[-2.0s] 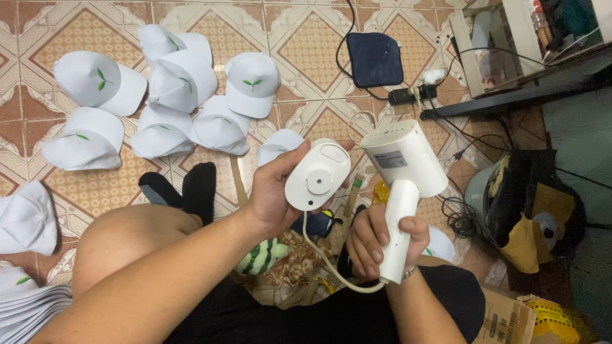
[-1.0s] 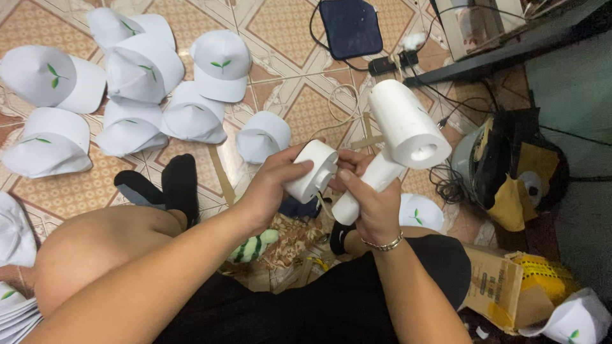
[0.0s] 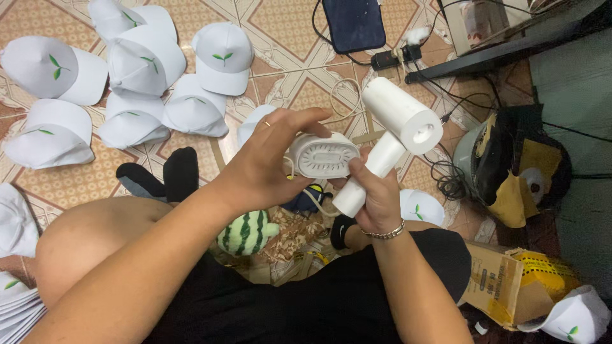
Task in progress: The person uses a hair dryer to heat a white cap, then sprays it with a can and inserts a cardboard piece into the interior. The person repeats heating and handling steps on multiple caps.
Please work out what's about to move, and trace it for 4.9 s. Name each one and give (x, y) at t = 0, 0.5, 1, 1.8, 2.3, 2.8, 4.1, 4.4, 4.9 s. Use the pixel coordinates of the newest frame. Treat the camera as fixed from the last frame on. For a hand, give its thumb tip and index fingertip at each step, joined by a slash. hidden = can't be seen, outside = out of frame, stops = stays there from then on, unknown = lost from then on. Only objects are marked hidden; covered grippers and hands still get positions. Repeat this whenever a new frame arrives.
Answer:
white handheld steamer (dryer-like) body: (393, 139) (397, 135) (405, 136) (383, 121) (411, 182) (396, 253) (354, 240) (351, 239) (343, 243)
white oval steamer water tank: (324, 157) (328, 169) (327, 170) (255, 27) hidden hidden hidden hidden hidden
left hand: (316, 176)/(328, 115) (339, 194)/(337, 148) (338, 193)/(337, 148) unknown
right hand: (355, 161)/(358, 158) (379, 144)/(362, 155) (380, 147)/(365, 160) (344, 132)/(342, 142) (356, 217)/(357, 204) (330, 299)/(334, 275) (300, 289)/(305, 272) (301, 288)/(304, 272) (295, 295)/(297, 275)

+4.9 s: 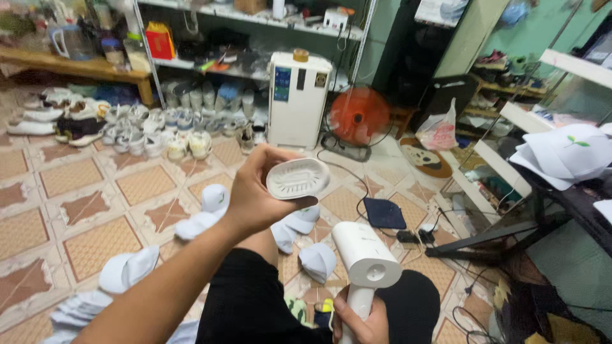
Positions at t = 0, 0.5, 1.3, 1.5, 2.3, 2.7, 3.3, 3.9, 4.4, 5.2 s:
white handheld steamer (dryer-like) body: (364, 270) (346, 280) (330, 286) (332, 286) (330, 288) (329, 287) (322, 294) (321, 291) (389, 248) (371, 253)
white oval steamer water tank: (297, 179) (272, 273) (281, 292) (279, 298) (278, 298) (274, 298) (269, 301) (266, 297) (289, 228) (318, 295)
left hand: (313, 202)/(293, 162) (256, 262)/(283, 265) (259, 274)/(299, 288) (257, 276)/(302, 286) (257, 279)/(298, 292) (258, 283)/(290, 298) (255, 287)/(284, 299) (251, 285)/(281, 299) (279, 222)/(298, 228) (316, 301)/(310, 283)
right hand: (337, 303)/(339, 302) (333, 304)/(327, 295) (314, 318)/(314, 301) (316, 315)/(315, 301) (315, 318)/(314, 304) (313, 320)/(312, 312) (322, 320)/(312, 330) (324, 316)/(307, 317) (391, 265)/(377, 269) (367, 265)/(373, 267)

